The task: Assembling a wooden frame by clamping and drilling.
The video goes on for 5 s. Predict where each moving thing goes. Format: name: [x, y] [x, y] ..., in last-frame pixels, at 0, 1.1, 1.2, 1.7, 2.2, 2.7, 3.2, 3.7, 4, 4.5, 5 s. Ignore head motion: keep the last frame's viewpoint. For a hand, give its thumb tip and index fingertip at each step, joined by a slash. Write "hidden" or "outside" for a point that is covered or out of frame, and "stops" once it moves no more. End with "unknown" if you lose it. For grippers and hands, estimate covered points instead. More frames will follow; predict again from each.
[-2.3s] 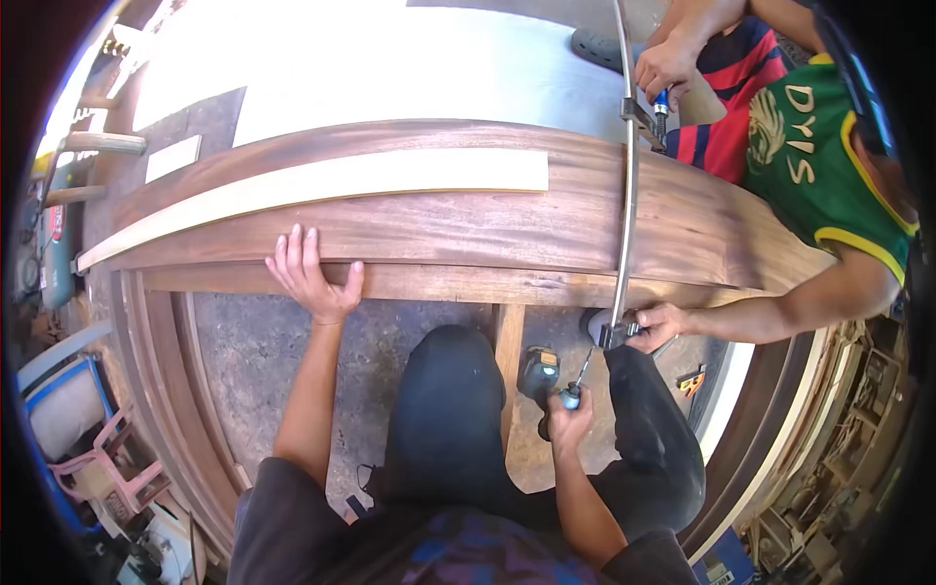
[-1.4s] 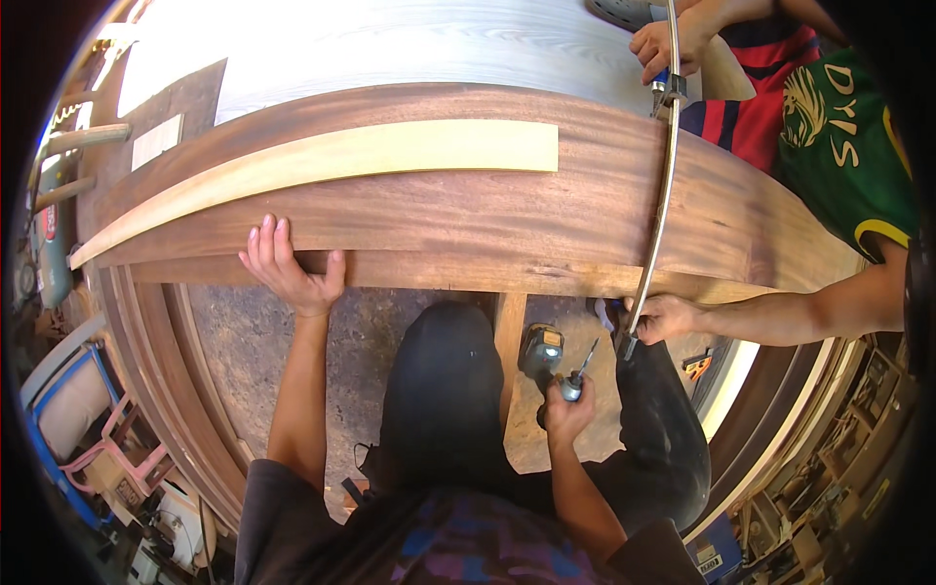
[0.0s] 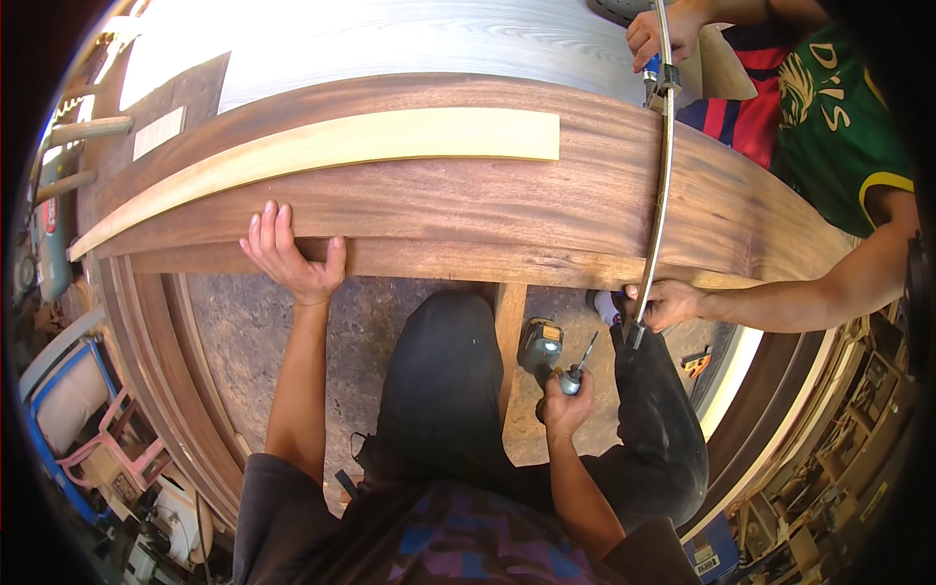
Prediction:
blue cordless drill: [556, 363] [555, 357] [556, 363] [570, 369] [556, 391] stops
left hand: [339, 232]/[283, 206] [338, 208]/[287, 185] [335, 213]/[284, 186] [387, 210]/[316, 169] [498, 290]/[480, 272] [495, 277]/[472, 264] [481, 305]/[459, 286] [520, 486]/[514, 445] [514, 316]/[502, 274] [505, 307]/[482, 273] [530, 339]/[513, 299]
right hand: [555, 377]/[576, 369] [549, 353]/[567, 341] [552, 358]/[570, 345] [557, 359]/[582, 348] [638, 521]/[670, 520] [608, 511]/[663, 518] [608, 509]/[660, 516] [609, 503]/[664, 509] [607, 505]/[662, 512] [618, 516]/[664, 512] [628, 514]/[671, 513]

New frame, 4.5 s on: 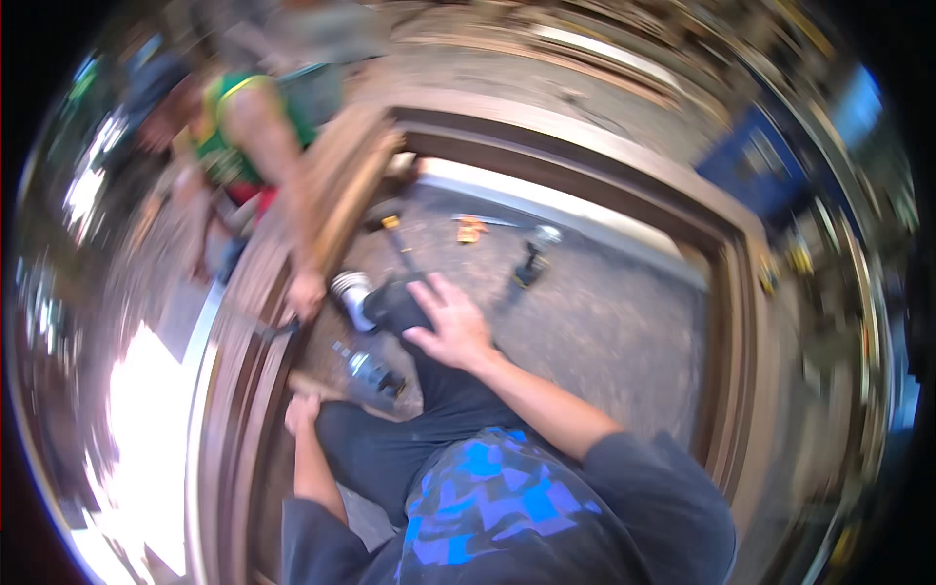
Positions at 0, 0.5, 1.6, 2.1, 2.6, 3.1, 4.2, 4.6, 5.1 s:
long pale wooden strip: [192, 463] [192, 463] [192, 463] [193, 492] [199, 435] [264, 298] [660, 516] [658, 513] [639, 495]
left hand: [316, 393]/[305, 400] [303, 383]/[299, 386] [327, 379]/[320, 373] [212, 440]/[200, 435] [249, 377]/[222, 357] [244, 433]/[233, 410] [670, 530]/[661, 509] [589, 512]/[589, 499] [578, 511]/[580, 481]
right hand: [414, 333]/[419, 283] [422, 321]/[427, 274] [496, 304]/[479, 315] [598, 409]/[601, 405] [314, 333]/[277, 310] [360, 222]/[346, 213] [864, 479]/[859, 469] [781, 520]/[779, 506] [718, 508]/[718, 496]

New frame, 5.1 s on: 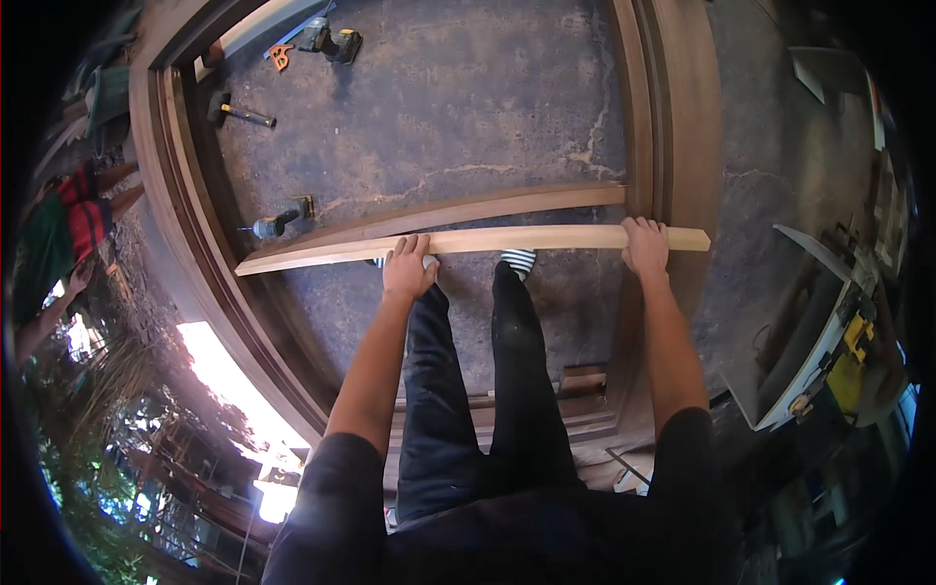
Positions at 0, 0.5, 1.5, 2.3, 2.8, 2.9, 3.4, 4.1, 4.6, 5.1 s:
long pale wooden strip: [483, 240] [481, 266] [402, 425] [249, 418] [205, 391] [190, 374] [124, 400] [94, 391] [121, 328] [144, 279]
left hand: [433, 265]/[425, 236] [397, 287]/[422, 295] [348, 426]/[369, 402] [288, 578]/[293, 556] unknown
right hand: [629, 243]/[626, 227] [644, 282]/[637, 265] [301, 520]/[284, 469] [478, 475]/[478, 440] [410, 447]/[414, 411] [398, 431]/[399, 393] [234, 448]/[228, 407] [148, 416]/[134, 381] [155, 311]/[150, 297] [180, 256]/[176, 246]

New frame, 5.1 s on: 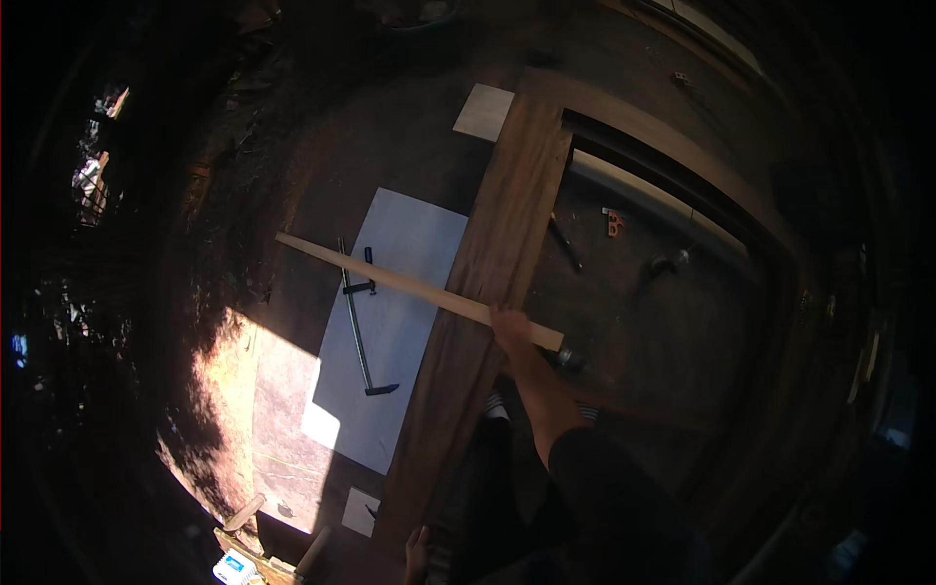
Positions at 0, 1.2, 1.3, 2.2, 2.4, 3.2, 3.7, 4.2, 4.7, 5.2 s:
left hand: [425, 528]/[430, 526] [654, 558]/[640, 551] [652, 555]/[640, 549] [582, 524]/[577, 521] [613, 525]/[605, 516] [686, 545]/[679, 541] [699, 540]/[692, 535] [716, 562]/[707, 558] outside unknown
right hand: [501, 322]/[497, 306] outside outside outside outside [769, 474]/[769, 466] [738, 503]/[737, 500] [742, 517]/[742, 511] [744, 516]/[743, 510] [735, 507]/[734, 500]

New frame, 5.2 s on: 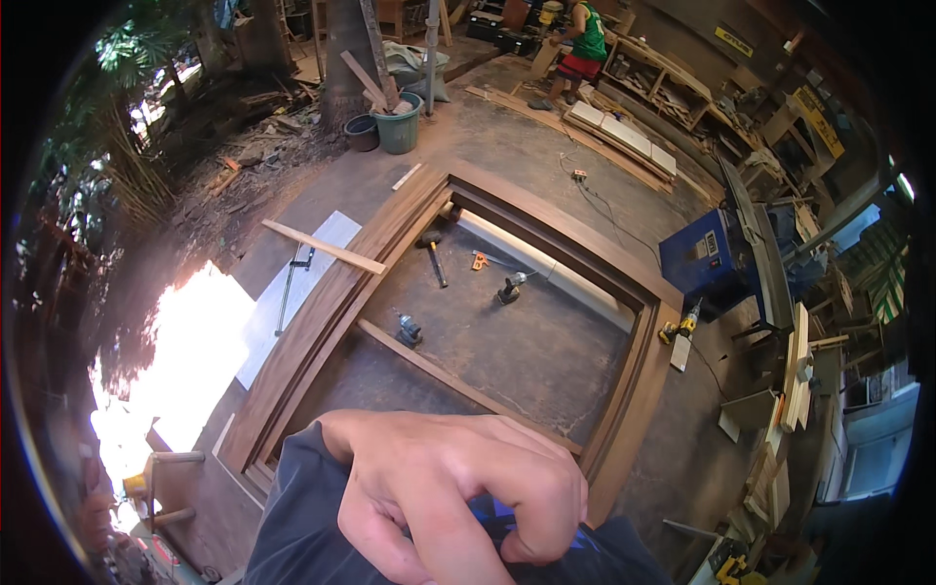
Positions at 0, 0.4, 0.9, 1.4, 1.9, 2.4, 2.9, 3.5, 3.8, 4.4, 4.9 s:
left hand: outside [390, 575]/outside [285, 543]/outside [387, 425]/[385, 423] [363, 447]/[359, 449] [376, 430]/[376, 430] [374, 431]/[372, 432] [375, 431]/[373, 432] stops
right hand: [543, 464]/[543, 459] [542, 464]/[540, 464] [541, 463]/[541, 460] [537, 457]/[537, 453] [536, 447]/[535, 442] [530, 448]/[528, 443] [529, 444]/[526, 440] [528, 443]/[528, 438] [524, 449]/[523, 445] stops

